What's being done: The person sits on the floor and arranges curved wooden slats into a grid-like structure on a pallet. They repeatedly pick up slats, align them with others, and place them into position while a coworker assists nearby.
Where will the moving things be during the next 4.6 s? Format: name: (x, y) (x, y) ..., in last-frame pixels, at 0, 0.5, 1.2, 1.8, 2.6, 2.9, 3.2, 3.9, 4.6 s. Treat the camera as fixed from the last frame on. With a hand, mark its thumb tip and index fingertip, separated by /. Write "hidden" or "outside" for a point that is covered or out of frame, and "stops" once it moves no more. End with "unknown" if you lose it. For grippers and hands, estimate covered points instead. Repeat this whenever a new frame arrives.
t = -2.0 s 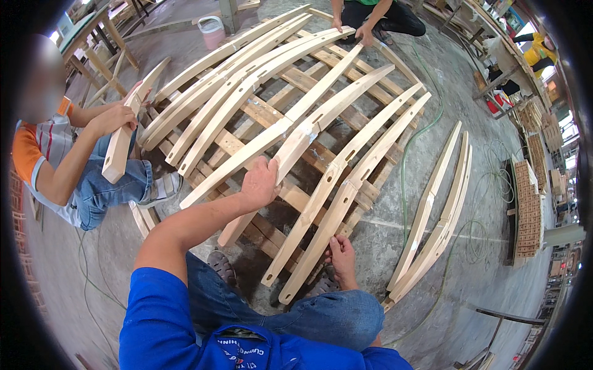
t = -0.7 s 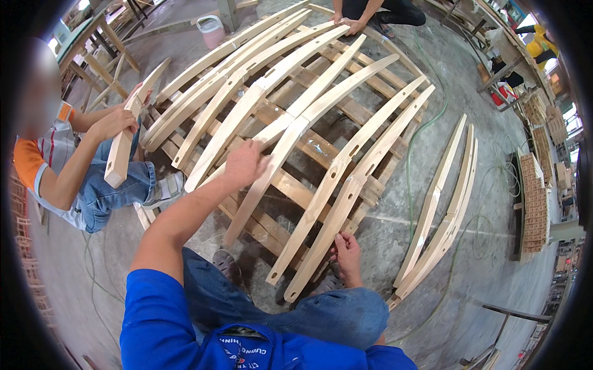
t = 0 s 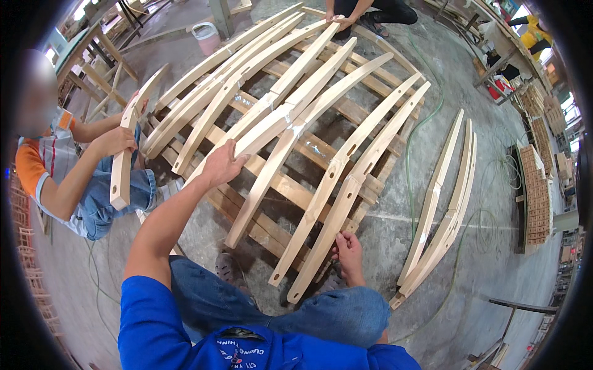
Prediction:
curved wooden slat: (284, 115) (302, 108) (323, 125) (330, 134) (329, 139) (330, 140) (328, 139) (328, 141) (323, 144)
left hand: (247, 156)/(233, 151) (268, 157)/(264, 164) (289, 174)/(278, 167) (290, 187)/(277, 175) (287, 192)/(280, 175) (289, 193)/(281, 180) (287, 191)/(279, 174) (302, 188)/(288, 181) (296, 199)/(284, 183)
right hand: (338, 234)/(337, 232) (338, 235)/(338, 233) (338, 235)/(337, 233) (340, 233)/(339, 232) (325, 236)/(328, 233) stops

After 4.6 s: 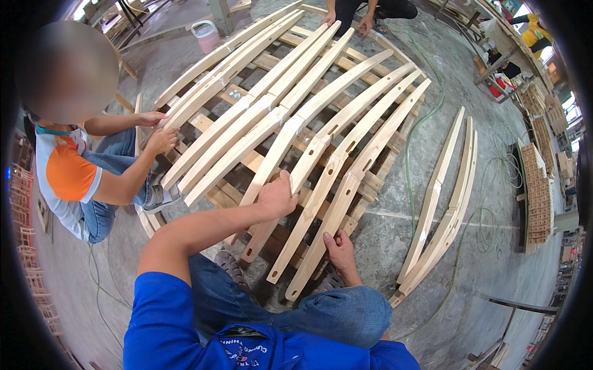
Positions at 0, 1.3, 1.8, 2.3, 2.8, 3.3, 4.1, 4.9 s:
left hand: (295, 196)/(283, 180) (295, 144)/(286, 139) (262, 139)/(254, 146) (271, 168)/(258, 169) (258, 154)/(251, 155) (262, 163)/(260, 161) (295, 139)/(281, 139) (330, 128)/(320, 122)
right hand: (325, 234)/(326, 231) (317, 74)/(319, 82) (350, 121)/(351, 129) (331, 120)/(333, 126) (331, 122)/(333, 128) (340, 120)/(339, 125) (372, 121)/(369, 123) (370, 122)/(368, 124)

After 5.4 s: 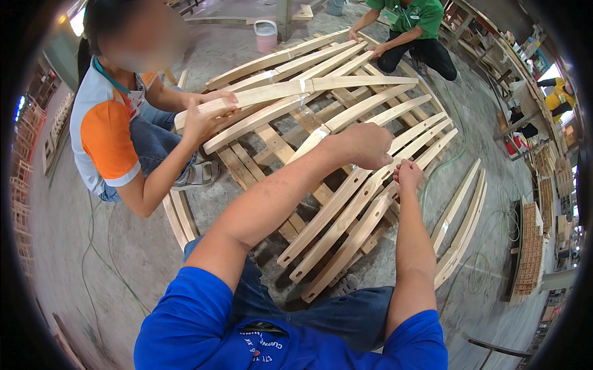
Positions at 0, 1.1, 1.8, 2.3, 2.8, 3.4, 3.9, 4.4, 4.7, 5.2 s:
curved wooden slat: (361, 171) (361, 171) (361, 171) (362, 171) (364, 156) (382, 162) (370, 161) (370, 132) (327, 97) (311, 106)
left hand: (387, 161)/(378, 154) (362, 153)/(352, 151) (351, 161)/(344, 157) (337, 212)/(331, 198) (334, 168)/(330, 178) (345, 168)/(345, 187) (336, 177)/(324, 190) (311, 176)/(305, 158) (278, 147)/(272, 131) (268, 144)/(263, 128)
right hand: (403, 158)/(401, 161) (405, 165)/(404, 167) (402, 157)/(400, 161) (398, 158)/(397, 162) (387, 154)/(386, 156) (398, 152)/(391, 158) (381, 146)/(379, 153) (388, 120)/(387, 124) (379, 108)/(381, 111) (396, 116)/(397, 118)

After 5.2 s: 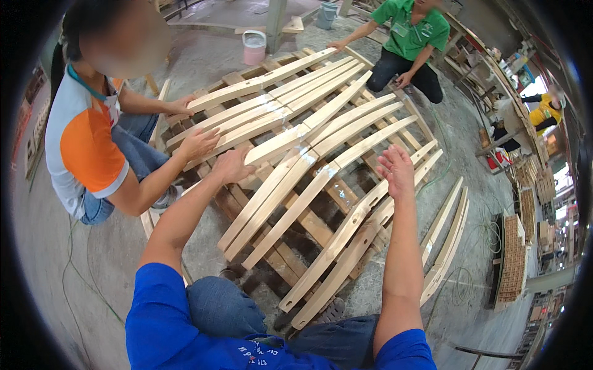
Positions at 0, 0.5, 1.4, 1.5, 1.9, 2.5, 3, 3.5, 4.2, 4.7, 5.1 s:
curved wooden slat: (302, 130) (283, 129) (289, 128) stops
curved wooden slat: (367, 202) (367, 202) (367, 202) (367, 202) (367, 202) (375, 212) (378, 204) (382, 210) (371, 197) (356, 189) (359, 193)
left hand: (255, 168)/(249, 150) (244, 160)/(237, 148) (260, 149)/(256, 135) (250, 176)/(247, 163) (246, 244)/(241, 232) (330, 264)/(320, 246) (346, 233)/(341, 240) (342, 245)/(338, 250) (315, 251)/(311, 247) (289, 233)/(288, 212) (292, 229)/(292, 211)
right hand: (390, 146)/(391, 146) (389, 149)/(388, 149) (389, 169)/(390, 167) (391, 185)/(392, 183) (390, 212)/(390, 217) (387, 202)/(387, 206) (392, 191)/(386, 197) (397, 185)/(393, 192) (392, 166)/(387, 165) (379, 157)/(387, 161) (382, 161)/(386, 167)

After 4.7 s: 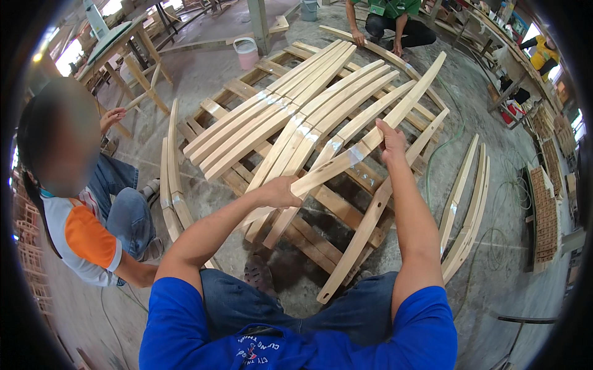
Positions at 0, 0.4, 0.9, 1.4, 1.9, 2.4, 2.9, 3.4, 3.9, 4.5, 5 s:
curved wooden slat: (358, 153) (361, 155) (368, 159) (370, 162) (369, 165) (363, 159) (335, 152) (324, 151) (324, 153) (280, 113) (276, 100)
left hand: (301, 205)/(300, 187) (304, 201)/(303, 186) (309, 206)/(308, 187) (313, 209)/(312, 194) (313, 211)/(311, 196) (306, 211)/(307, 189) (288, 214)/(287, 193) (282, 222)/(275, 197) (287, 212)/(284, 195) (247, 161)/(247, 147) (251, 140)/(250, 126)
right hand: (375, 119)/(388, 123) (380, 123)/(386, 129) (386, 125)/(391, 131) (386, 131)/(390, 136) (384, 135)/(389, 137) (377, 127)/(382, 131) (354, 118)/(355, 118) (347, 112)/(345, 114) (346, 113)/(347, 116) (360, 120)/(361, 123) (361, 142)/(363, 142)

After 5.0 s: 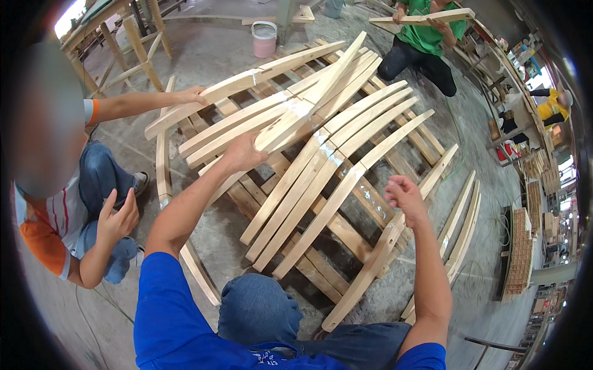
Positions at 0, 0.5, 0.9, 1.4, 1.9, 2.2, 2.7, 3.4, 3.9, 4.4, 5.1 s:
curved wooden slat: (300, 109) (307, 112) (294, 80) (274, 73) (261, 80) (264, 80) stops
left hand: (267, 155)/(265, 135) (272, 155)/(270, 139) (267, 110)/(264, 97) (241, 98)/(242, 88) (229, 100)/(227, 93) (238, 99)/(236, 91) (302, 155)/(295, 153) (301, 155)/(299, 150) (339, 220)/(338, 210) (342, 265)/(335, 249) (329, 271)/(326, 253)
right hand: (389, 181)/(389, 179) (366, 210)/(368, 202) (381, 250)/(384, 240) (386, 266)/(391, 260) (388, 266)/(393, 261) (387, 269)/(391, 265) (327, 233)/(342, 226) (305, 217)/(332, 206) (366, 254)/(380, 254) (356, 231)/(361, 229) (366, 235)/(358, 218)

